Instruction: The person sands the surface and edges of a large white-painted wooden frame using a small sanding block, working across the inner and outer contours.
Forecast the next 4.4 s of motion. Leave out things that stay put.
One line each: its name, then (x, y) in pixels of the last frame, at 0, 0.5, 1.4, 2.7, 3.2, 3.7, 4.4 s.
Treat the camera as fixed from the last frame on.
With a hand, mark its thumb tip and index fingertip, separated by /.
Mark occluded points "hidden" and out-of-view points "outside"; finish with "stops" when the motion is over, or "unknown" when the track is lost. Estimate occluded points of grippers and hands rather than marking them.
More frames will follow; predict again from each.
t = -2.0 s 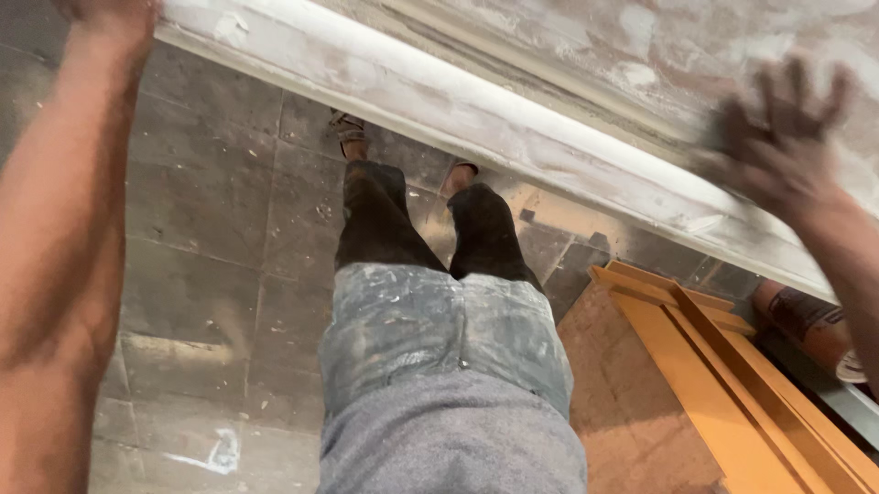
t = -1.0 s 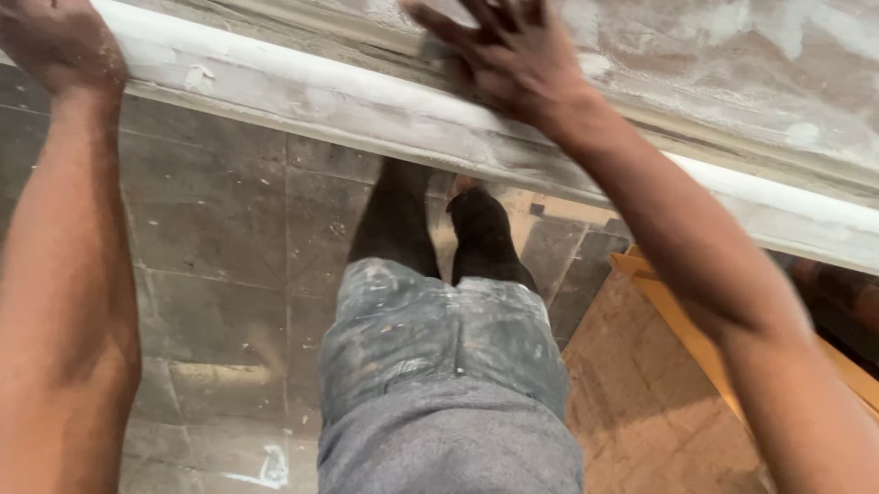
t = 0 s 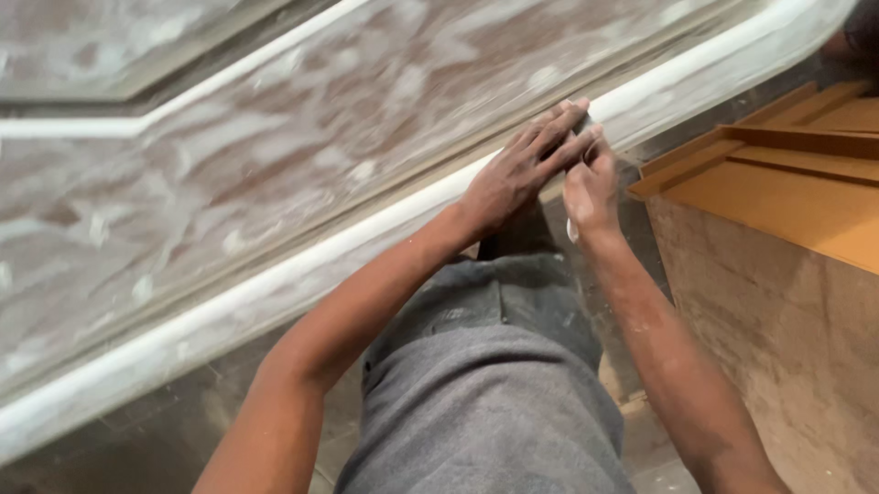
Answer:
small dark folded sandpaper: (582, 123) (631, 91) (783, 19) (529, 136) (571, 121) (538, 148) (300, 255)
gray rectangular sanding block: (573, 225) (823, 15) hidden hidden hidden hidden (605, 116)
left hand: (558, 171)/(596, 131) (602, 126)/(641, 103) (762, 38)/(782, 14) (536, 165)/(561, 120) (564, 147)/(581, 112) (524, 177)/(536, 146) (301, 265)/(329, 238)
right hand: (567, 136)/(561, 132) (822, 8)/outside (833, 44)/(863, 45) (832, 19)/(837, 27) unknown

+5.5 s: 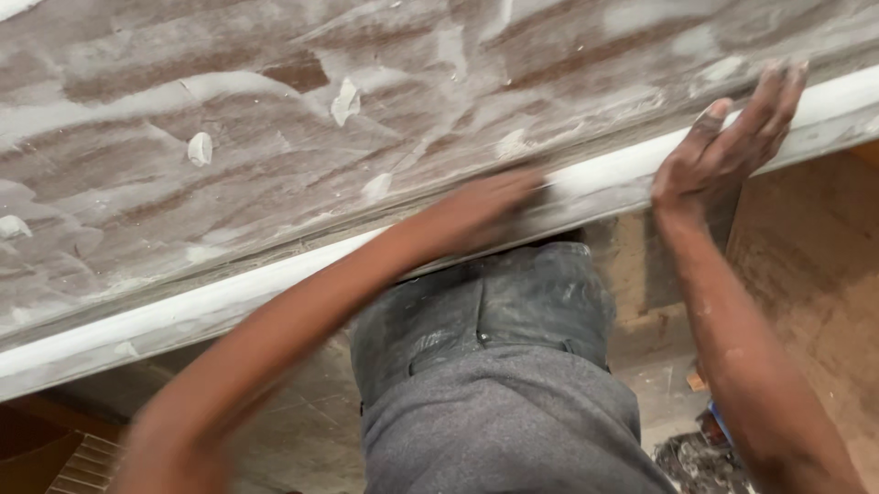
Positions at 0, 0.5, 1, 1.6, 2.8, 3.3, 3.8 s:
small dark folded sandpaper: (530, 187) (389, 232) (328, 261) (326, 248) (348, 253) (160, 309) (66, 338)
gray rectangular sanding block: (731, 119) hidden hidden (485, 202) hidden (216, 237) (121, 255)
left hand: (530, 219)/(555, 188) (375, 261)/(397, 248) (338, 273)/(366, 241) (323, 272)/(336, 247) (330, 283)/(346, 260) (148, 336)/(161, 318) (52, 364)/(73, 349)

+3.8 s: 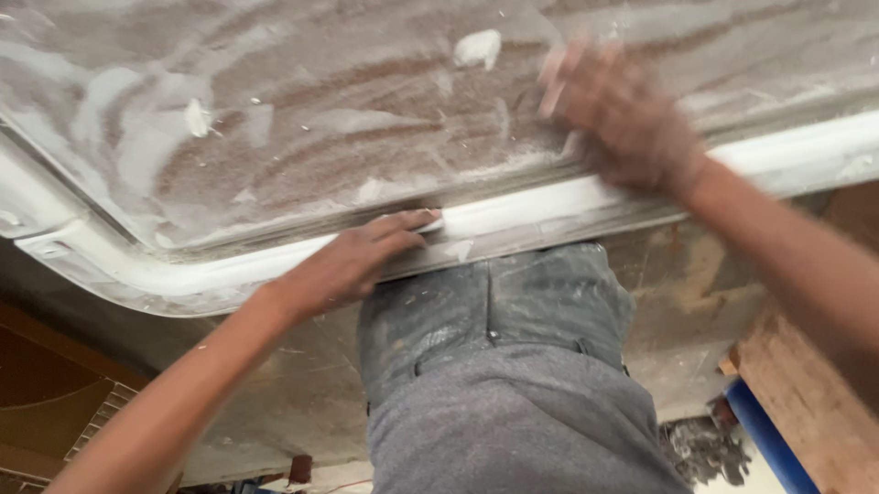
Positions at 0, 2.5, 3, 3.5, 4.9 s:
small dark folded sandpaper: (427, 224) (362, 239) (333, 233) (234, 269) (256, 258)
gray rectangular sanding block: (566, 117) hidden hidden hidden (55, 257)
left hand: (402, 255)/(440, 237) (356, 256)/(375, 238) (319, 251)/(351, 242) (230, 287)/(254, 259) (58, 260)/(39, 251)
right hand: (570, 138)/(547, 104) (493, 84)/(494, 90) (510, 70)/(515, 79) unknown

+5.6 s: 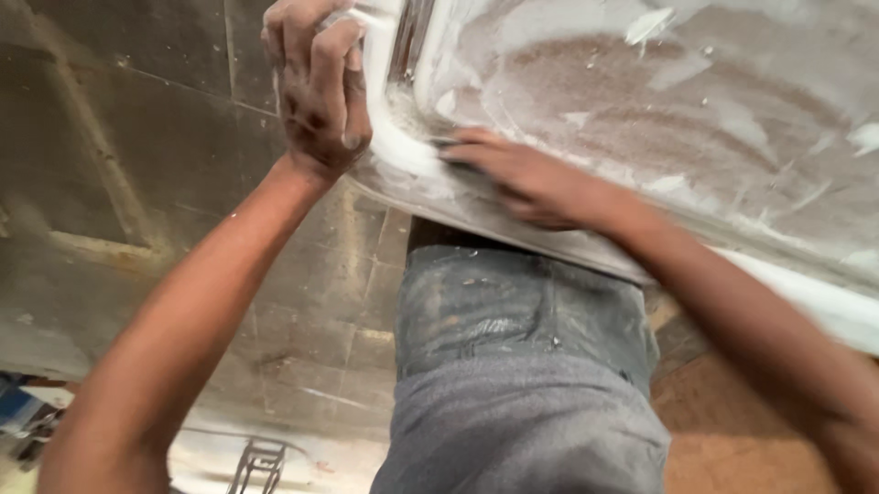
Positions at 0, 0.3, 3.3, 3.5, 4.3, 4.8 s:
small dark folded sandpaper: (448, 147) (405, 132) hidden hidden hidden hidden
gray rectangular sanding block: (346, 44) (342, 32) (751, 288) (639, 231) (506, 173) (455, 162)
right hand: (484, 180)/(440, 154) (460, 177)/(417, 152) (704, 289)/(720, 264) (605, 245)/(629, 213) (465, 184)/(478, 157) (388, 162)/(426, 137)

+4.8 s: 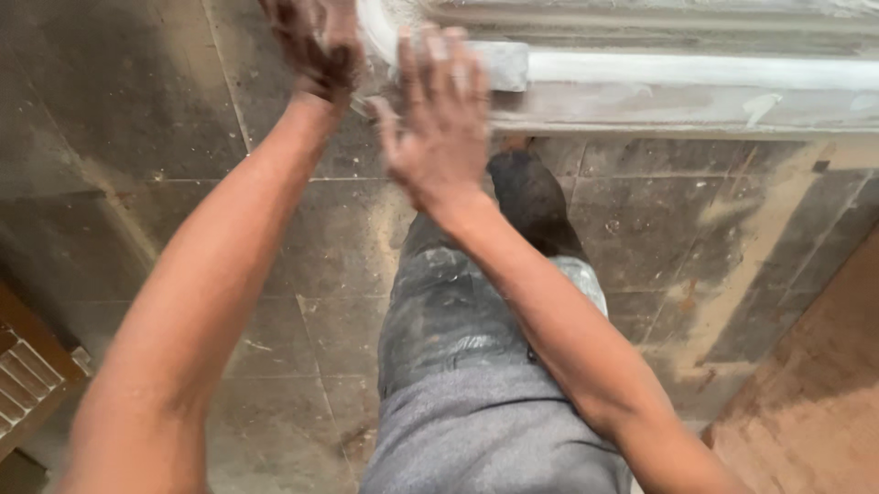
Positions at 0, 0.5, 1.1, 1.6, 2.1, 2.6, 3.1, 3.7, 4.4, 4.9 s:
gray rectangular sanding block: (488, 66) (636, 85) (628, 83) (816, 66) outside (835, 80) (797, 76) outside outside outside
right hand: (419, 101)/(451, 42) (562, 118)/(612, 63) (557, 111)/(606, 44) (695, 122)/(726, 63) (779, 119)/(854, 57) (775, 121)/(803, 76) (770, 105)/(802, 62) outside outside outside

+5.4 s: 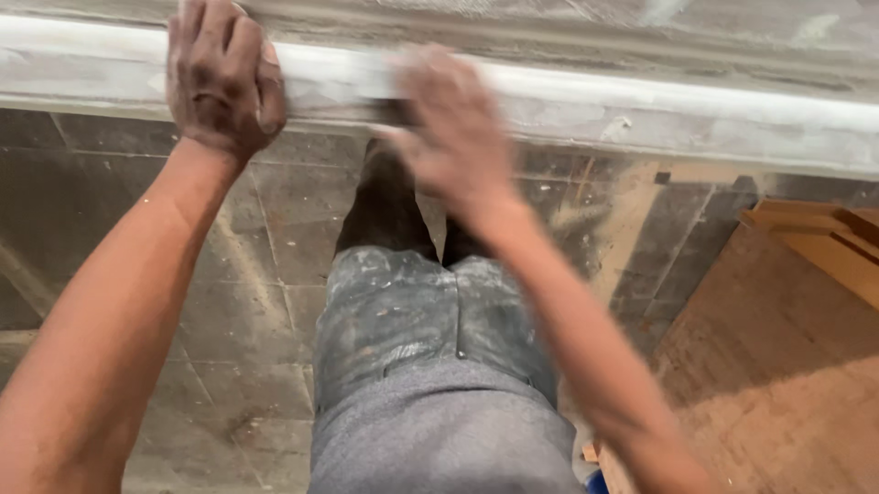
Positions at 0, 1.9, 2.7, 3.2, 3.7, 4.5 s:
small dark folded sandpaper: hidden (168, 74) (161, 61) (148, 51) (135, 40) hidden
gray rectangular sanding block: (401, 85) (695, 100) (448, 84) (668, 96) (713, 103) (727, 108)
left hand: (260, 50)/(252, 50) (171, 51)/(168, 46) (163, 51)/(159, 39) (170, 52)/(170, 54) (138, 25)/(137, 32) (205, 45)/(206, 40)
right hand: (435, 134)/(464, 70) (673, 122)/(688, 75) (386, 142)/(423, 77) (635, 110)/(700, 64) (688, 123)/(699, 101) (645, 132)/(711, 88)

